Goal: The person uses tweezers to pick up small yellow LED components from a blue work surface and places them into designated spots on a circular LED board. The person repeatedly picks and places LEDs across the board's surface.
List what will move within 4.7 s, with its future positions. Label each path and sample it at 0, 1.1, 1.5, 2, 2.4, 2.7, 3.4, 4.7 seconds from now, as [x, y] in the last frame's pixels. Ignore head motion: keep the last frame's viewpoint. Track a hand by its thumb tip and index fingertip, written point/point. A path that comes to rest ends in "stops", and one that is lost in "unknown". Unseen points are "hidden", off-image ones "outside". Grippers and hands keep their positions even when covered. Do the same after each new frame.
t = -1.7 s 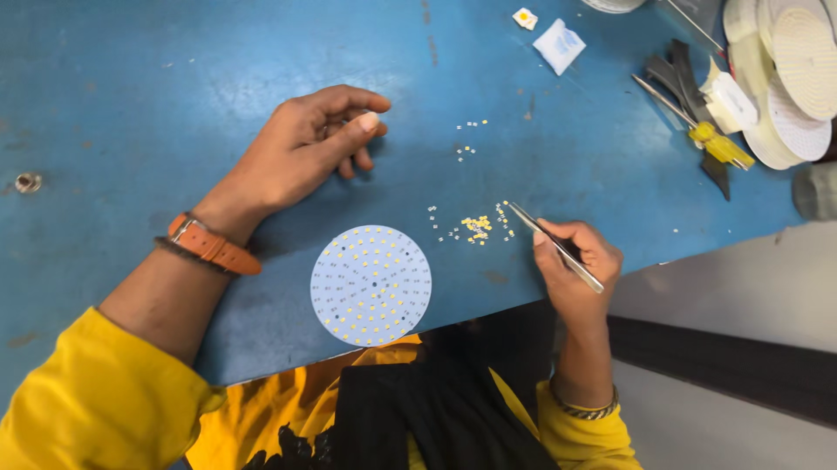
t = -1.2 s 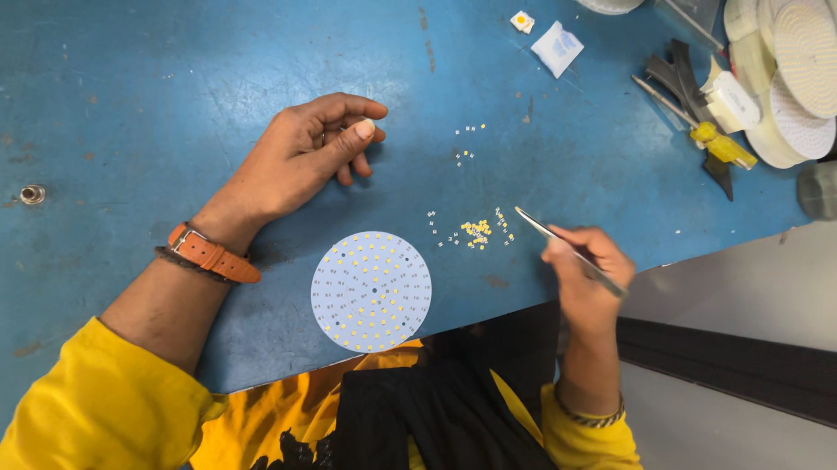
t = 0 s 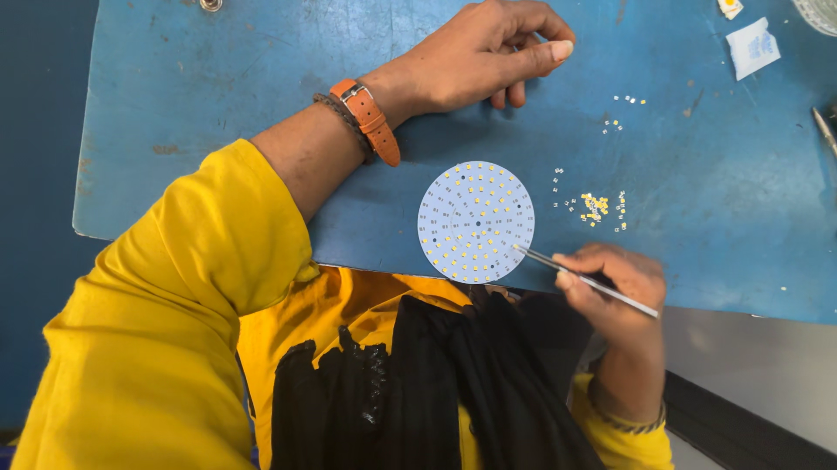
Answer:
metal tweezers: [588, 281] [617, 304] [632, 291] [633, 290] [583, 292] [578, 293] [611, 300] [605, 284]
left hand: [566, 54]/[566, 52] [550, 68]/[557, 56] [540, 70]/[550, 56] [544, 68]/[553, 57] [558, 67]/[562, 59] [558, 64]/[561, 59] [547, 70]/[554, 58] [546, 74]/[553, 58]
right hand: [560, 275]/[564, 260] [590, 289]/[600, 273] [610, 270]/[622, 262] [608, 271]/[620, 261] [553, 285]/[560, 270] [550, 289]/[556, 271] [589, 279]/[606, 271] [579, 271]/[591, 258]

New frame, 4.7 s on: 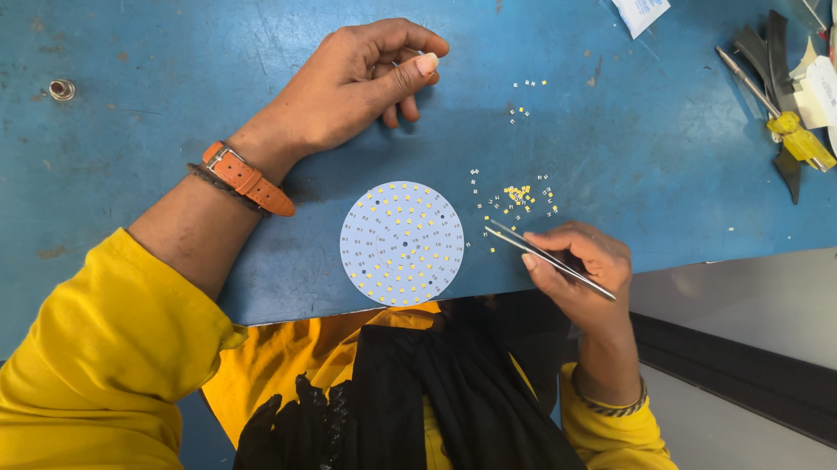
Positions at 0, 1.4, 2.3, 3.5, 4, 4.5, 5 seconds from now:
metal tweezers: [551, 260] [573, 266] [564, 265] [556, 290] stops
right hand: [524, 252]/[533, 237] [546, 260]/[553, 243] [538, 262]/[543, 245] [530, 276]/[543, 264] [527, 274]/[541, 260] stops

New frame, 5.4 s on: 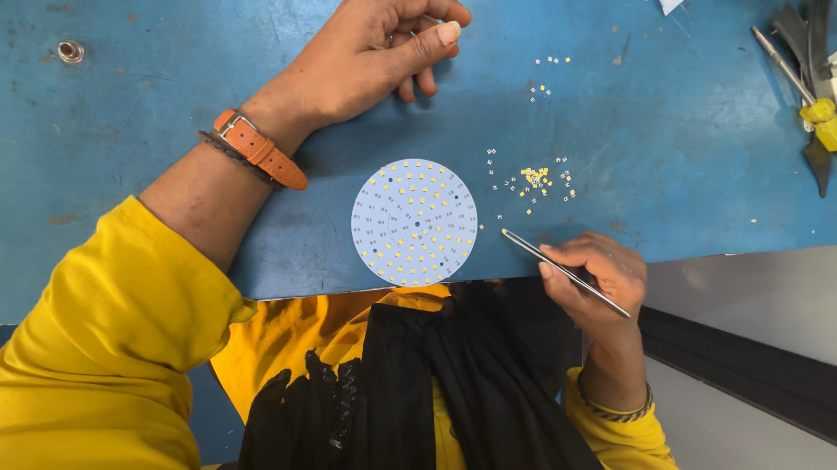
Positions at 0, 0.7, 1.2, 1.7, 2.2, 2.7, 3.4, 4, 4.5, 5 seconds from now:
metal tweezers: [568, 274] [540, 288] [579, 261] [580, 266] [498, 315] [538, 299] [581, 244] [581, 250] [502, 325] [500, 327]
left hand: [450, 37]/[462, 22] [448, 40]/[460, 23] [445, 41]/[458, 24] [447, 43]/[459, 26] [455, 37]/[466, 25] [448, 41]/[461, 24] [437, 47]/[453, 29] [439, 46]/[455, 28] [458, 34]/[454, 52] [456, 40]/[454, 52]
right hand: [538, 260]/[551, 247] [511, 275]/[524, 264] [550, 248]/[568, 236] [552, 250]/[567, 243] [476, 294]/[489, 289] [517, 276]/[533, 269] [559, 224]/[576, 213] [561, 229]/[572, 222] [483, 306]/[492, 300] [480, 308]/[492, 304]

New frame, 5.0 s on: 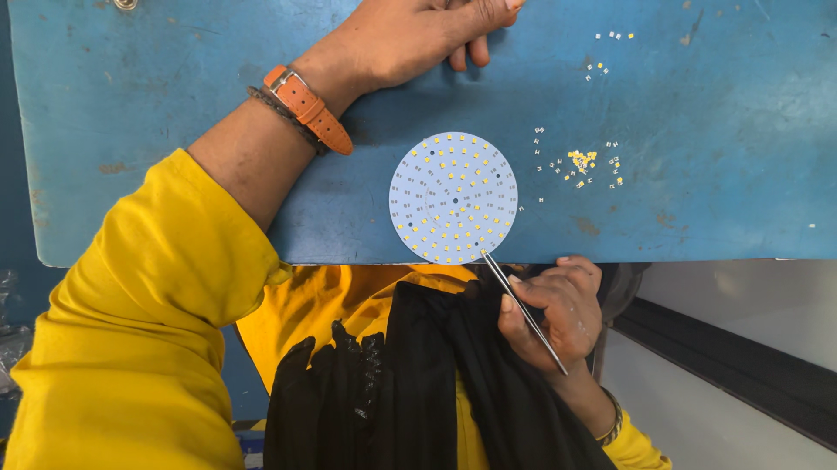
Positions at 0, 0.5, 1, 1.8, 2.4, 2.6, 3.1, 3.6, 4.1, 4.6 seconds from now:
metal tweezers: [526, 313] [604, 251] [591, 251] [559, 294] [604, 270] [622, 247] [614, 253] [614, 249] [628, 251] [592, 235]
left hand: [511, 7]/[505, 22] [502, 14]/outside [500, 16]/outside [505, 5]/outside [502, 12]/outside [499, 16]/outside [494, 15]/outside [494, 15]/outside [510, 32]/[522, 3] [531, 24]/[530, 1]
right hand: [507, 293]/[520, 290] [584, 230]/[599, 223] [567, 229]/[586, 221] [528, 280]/[542, 270] [580, 245]/[595, 239] [598, 228]/[615, 220] [585, 235]/[602, 223] [586, 231]/[606, 224] [603, 230]/[613, 221] [561, 241]/[565, 220]

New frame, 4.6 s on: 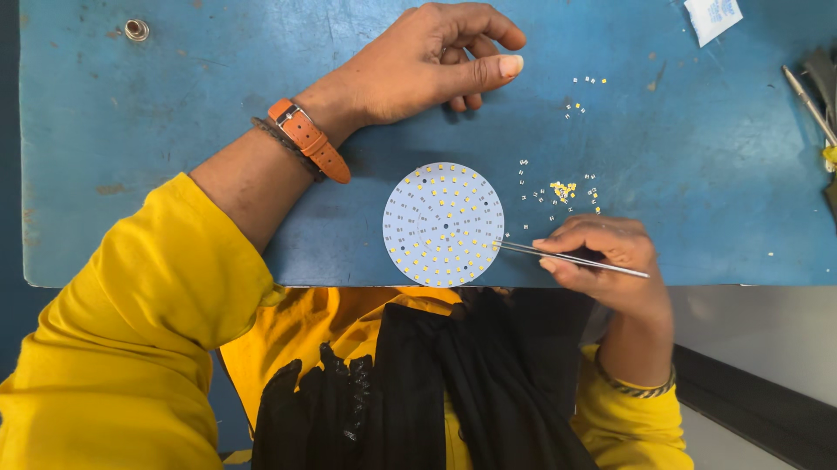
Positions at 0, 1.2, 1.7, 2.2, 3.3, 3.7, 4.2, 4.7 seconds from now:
metal tweezers: [573, 260] [634, 272] [617, 243] [620, 213] [549, 198] [628, 32] [709, 173] [578, 278]
round white LED board: [443, 225] [443, 225] [438, 213] [425, 168] stops
left hand: [515, 68]/[513, 46] outside/[481, 35] outside/[470, 63] outside outside outside outside outside
right hand: [544, 264]/[547, 245] [650, 272]/[630, 259] [658, 245]/[629, 234] [650, 211]/[624, 201] [534, 192]/[508, 192] [630, 3]/outside [727, 153]/[699, 132] [580, 278]/[540, 265]

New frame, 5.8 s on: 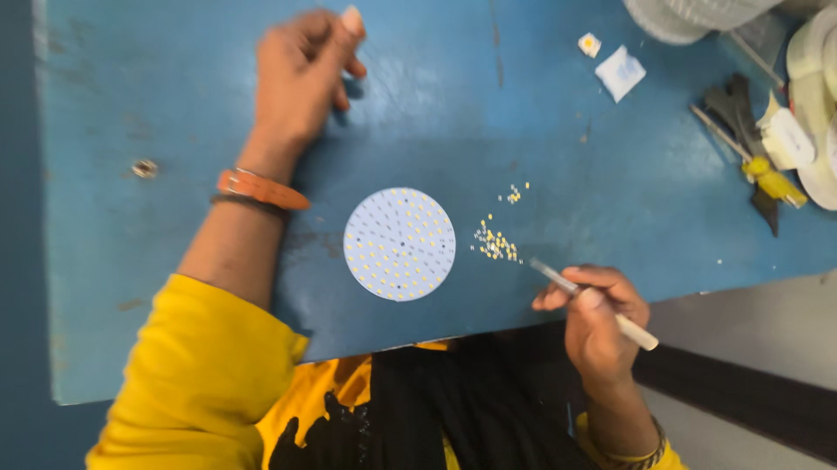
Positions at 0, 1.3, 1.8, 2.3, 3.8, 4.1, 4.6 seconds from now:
metal tweezers: [594, 304] [554, 286] [500, 317] [503, 311] [505, 289] [501, 293] [547, 260]
round white LED board: [399, 244] [403, 251] [406, 246] [405, 246] [414, 259] stops
left hand: [362, 26]/[361, 55] [391, 89]/[420, 125] [410, 81]/[424, 114] [406, 83]/[426, 115] [451, 102]/[450, 132] [453, 107]/[450, 130] [435, 115]/[445, 137]
right hand: [588, 289]/[571, 270] [529, 272]/[539, 260] [474, 304]/[484, 293] [482, 298]/[490, 282] [475, 288]/[480, 270] [474, 292]/[479, 273] [523, 250]/[530, 238]

